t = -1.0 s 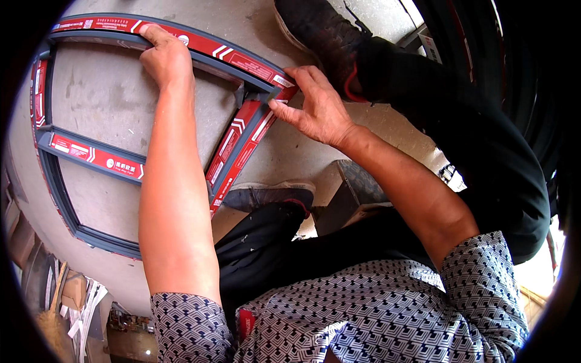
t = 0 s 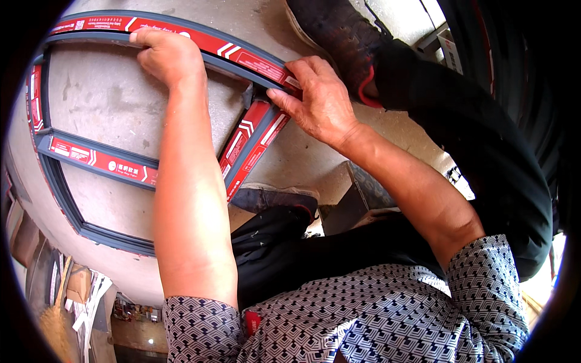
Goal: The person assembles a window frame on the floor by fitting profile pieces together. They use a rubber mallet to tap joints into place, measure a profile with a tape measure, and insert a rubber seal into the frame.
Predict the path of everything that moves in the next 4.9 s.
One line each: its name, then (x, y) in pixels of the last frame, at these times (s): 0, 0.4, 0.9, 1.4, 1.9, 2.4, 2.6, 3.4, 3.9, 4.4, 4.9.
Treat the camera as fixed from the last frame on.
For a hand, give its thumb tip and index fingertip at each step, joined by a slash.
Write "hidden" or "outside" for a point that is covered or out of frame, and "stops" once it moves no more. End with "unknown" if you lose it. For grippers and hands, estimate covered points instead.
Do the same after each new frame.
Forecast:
grey window profile with red film: (194, 39) (187, 35) (181, 31) (172, 31) (167, 28) stops
left hand: (132, 31)/(160, 40) (135, 30)/(166, 39) (161, 8)/(169, 38) (185, 10)/(174, 22) (182, 10)/(171, 28) (186, 12)/(163, 42) (186, 8)/(161, 44) (187, 10)/(163, 39) stops
right hand: (274, 95)/(288, 72) (267, 89)/(286, 73) (265, 88)/(282, 68) (263, 89)/(278, 66) (261, 89)/(278, 66) (261, 90)/(278, 69) (260, 90)/(278, 70) (259, 91)/(277, 71) (257, 90)/(278, 70) (258, 89)/(277, 60) (248, 84)/(266, 53)

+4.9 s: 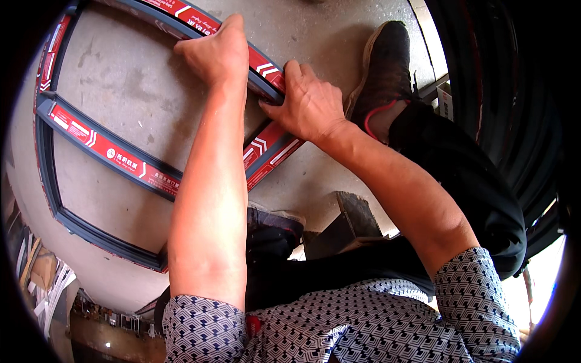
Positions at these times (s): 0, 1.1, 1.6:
right hand: (268, 105)/(290, 79) (269, 93)/(289, 85) (268, 92)/(287, 83)

